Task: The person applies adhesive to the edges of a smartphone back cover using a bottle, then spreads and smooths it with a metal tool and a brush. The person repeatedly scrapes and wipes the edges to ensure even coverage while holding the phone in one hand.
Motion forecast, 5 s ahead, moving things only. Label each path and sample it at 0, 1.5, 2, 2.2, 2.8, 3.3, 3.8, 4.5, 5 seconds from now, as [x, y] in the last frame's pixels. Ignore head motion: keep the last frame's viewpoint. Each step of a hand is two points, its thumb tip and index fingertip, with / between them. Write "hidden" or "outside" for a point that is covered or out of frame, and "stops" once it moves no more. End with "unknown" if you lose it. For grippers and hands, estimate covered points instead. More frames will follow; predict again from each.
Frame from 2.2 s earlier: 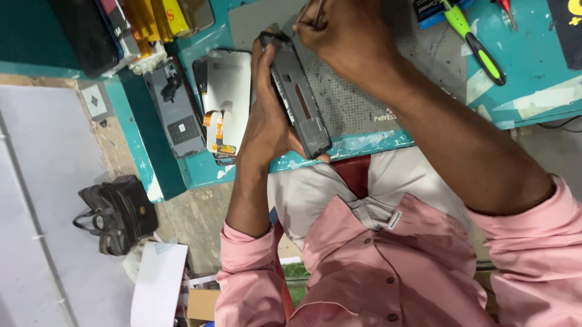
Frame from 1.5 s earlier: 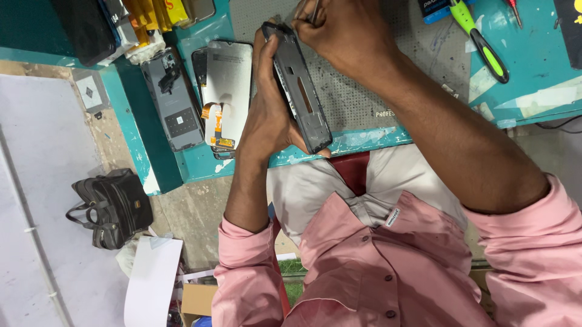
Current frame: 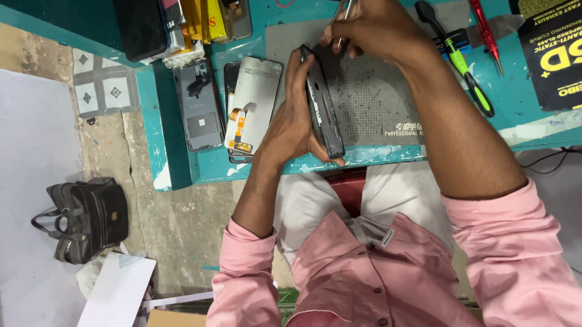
black-edged grey phone frame: [322, 102] [319, 103] [321, 102] [320, 102] [319, 101] [320, 101] [320, 103] [317, 90] [308, 91]
metal tweezers: [341, 20] [328, 30] [326, 35] [341, 46] [376, 82] [379, 91] [386, 108] [364, 82] [378, 94]
left hand: [337, 167]/[306, 58] [345, 167]/[299, 62] [345, 172]/[302, 59] [344, 172]/[302, 60] [340, 171]/[303, 61] [341, 170]/[302, 61] [343, 167]/[299, 63] [343, 149]/[290, 51] [339, 141]/[281, 59]
right hand: [329, 28]/[329, 33] [318, 40]/[329, 46] [315, 47]/[326, 50] [327, 65]/[338, 50] [345, 109]/[363, 91] [347, 117]/[366, 99] [351, 134]/[371, 115] [344, 94]/[363, 73] [350, 117]/[369, 97]

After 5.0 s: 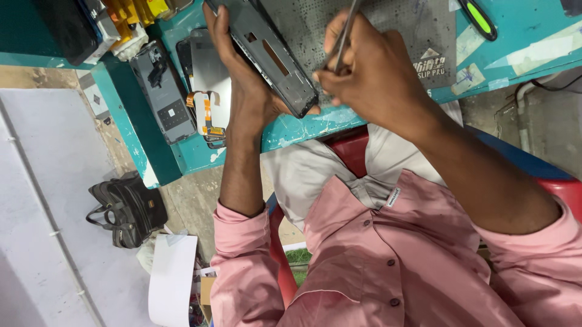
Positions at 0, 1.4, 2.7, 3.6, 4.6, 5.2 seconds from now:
black-edged grey phone frame: [267, 53] [265, 75] [270, 72] stops
metal tweezers: [343, 38] [349, 60] [352, 45] [337, 119] [406, 118] [442, 48]
left hand: [320, 102]/[221, 22] [301, 72]/[232, 75] [318, 104]/[235, 70] [325, 117]/[244, 72] stops
right hand: [316, 74]/[333, 45] [328, 89]/[348, 63] [363, 49]/[384, 21] [386, 76]/[379, 64] [445, 85]/[440, 66] [459, 43]/[482, 4]

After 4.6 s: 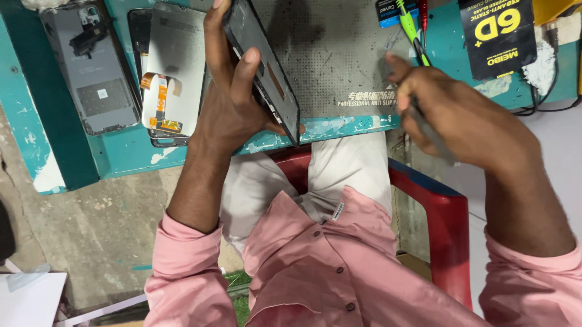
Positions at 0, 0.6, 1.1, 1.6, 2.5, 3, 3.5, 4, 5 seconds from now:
black-edged grey phone frame: [266, 69] [266, 67] [257, 65] [232, 72] [241, 124] [238, 148] [227, 135] [210, 133] [227, 146]
metal tweezers: [424, 125] [466, 71] [395, 62] [364, 69] stops
green and black brush: [411, 29] [411, 29] [411, 29] outside [413, 39] [415, 91] [398, 182] [338, 180] hidden
left hand: [296, 132]/[252, 60] [299, 128]/[252, 61] [299, 109]/[235, 67] [238, 72]/[175, 29] [298, 142]/[184, 105] [263, 153]/[179, 119] [178, 139]/[161, 44] [132, 134]/[121, 44] [160, 145]/[155, 56]
right hand: [403, 112]/[403, 97] [416, 82]/[437, 56] [384, 52]/[371, 44] outside [334, 86]/[295, 96] [331, 93]/[285, 108] [334, 135]/[296, 146] [325, 138]/[319, 145] [332, 141]/[317, 152]

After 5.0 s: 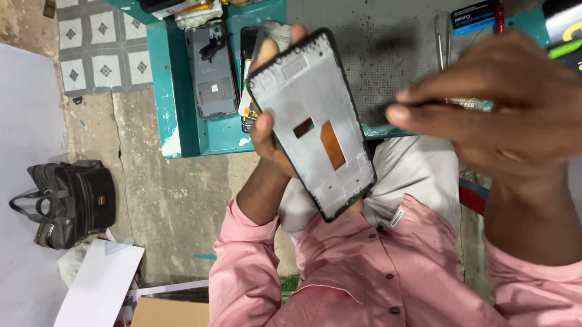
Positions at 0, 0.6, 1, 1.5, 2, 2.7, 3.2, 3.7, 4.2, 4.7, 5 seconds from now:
black-edged grey phone frame: [312, 124] [299, 130] [304, 137] [308, 152] [316, 166] [321, 167] [334, 115] [316, 118] [332, 80] stops
metal tweezers: [443, 44] [443, 44] [443, 44] [443, 44] [443, 44] [443, 44] [443, 44] [443, 44] [443, 44] [443, 44] [489, 40]
green and black brush: [491, 76] [459, 129] [480, 72] [430, 82] outside outside stops
left hand: [263, 117]/[270, 50] [253, 131]/[258, 62] [253, 133]/[259, 66] [251, 149]/[259, 76] [264, 164]/[274, 88] [334, 196]/[269, 139] [320, 109]/[272, 45] [312, 190]/[245, 66] [351, 127]/[316, 58] [351, 121]/[314, 58] [350, 118]/[308, 54]
right hand: [410, 114]/[398, 119] [395, 177]/[382, 174] [397, 116]/[377, 121] [469, 79]/[452, 70] [508, 3]/outside [498, 8]/outside [390, 147]/[382, 125] [385, 121]/[379, 102] [521, 14]/[523, 7] [468, 72]/[437, 57] [467, 64]/[452, 57]

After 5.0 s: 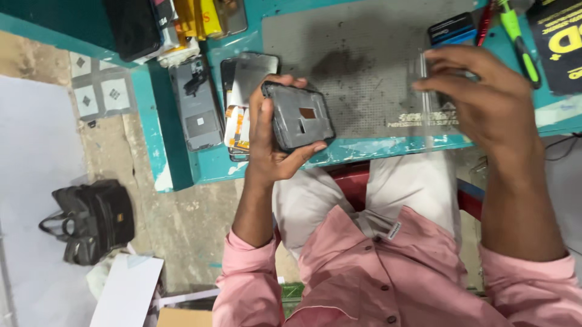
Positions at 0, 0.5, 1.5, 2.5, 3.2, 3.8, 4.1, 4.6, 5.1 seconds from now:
black-edged grey phone frame: [299, 116] [292, 120] [289, 126] [285, 130] [286, 125] [287, 125] [297, 116] [313, 111] [296, 121]
metal tweezers: [425, 98] [402, 138] [393, 126] [373, 142] [359, 150] [366, 142] [367, 128] [376, 134] [385, 138]
left hand: [327, 147]/[267, 103] [320, 149]/[260, 116] [312, 158]/[264, 106] [280, 171]/[261, 107] [310, 162]/[243, 116] [305, 157]/[262, 103] [322, 153]/[271, 106] [343, 145]/[294, 109] [321, 152]/[277, 97]
right hand: [440, 86]/[422, 82] [382, 138]/[384, 115] [380, 136]/[385, 109] [358, 152]/[361, 126] [345, 158]/[352, 132] [351, 151]/[356, 126] [350, 140]/[354, 114] [356, 142]/[359, 118] [363, 148]/[364, 123]

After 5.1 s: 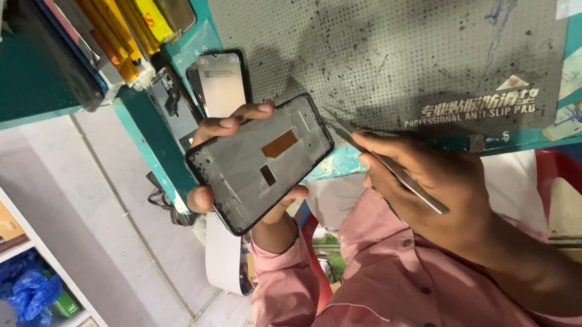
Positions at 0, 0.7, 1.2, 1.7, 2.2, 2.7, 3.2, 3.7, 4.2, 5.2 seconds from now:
black-edged grey phone frame: [261, 163] [214, 199] [200, 300] [211, 315] [207, 308] [171, 282] [163, 262] [148, 220] [150, 220] [179, 225]
metal tweezers: [389, 165] [411, 58] [384, 51] stops
green and black brush: hidden hidden hidden outside outside outside outside outside outside [278, 262]
left hand: [297, 201]/[234, 131] [236, 250]/[127, 230] outside outside/[133, 325] outside/[125, 309] outside/[103, 271] [135, 305]/[99, 223] [133, 268]/[121, 195] [132, 259]/[120, 200] [149, 226]/[161, 203]
right hand: [366, 169]/[361, 135] [442, 102]/[405, 77] [322, 265]/[325, 244] [324, 271]/[325, 262] [332, 248]/[334, 236] [322, 94]/[328, 92] [380, 70]/[374, 56] outside outside [308, 233]/[284, 248]

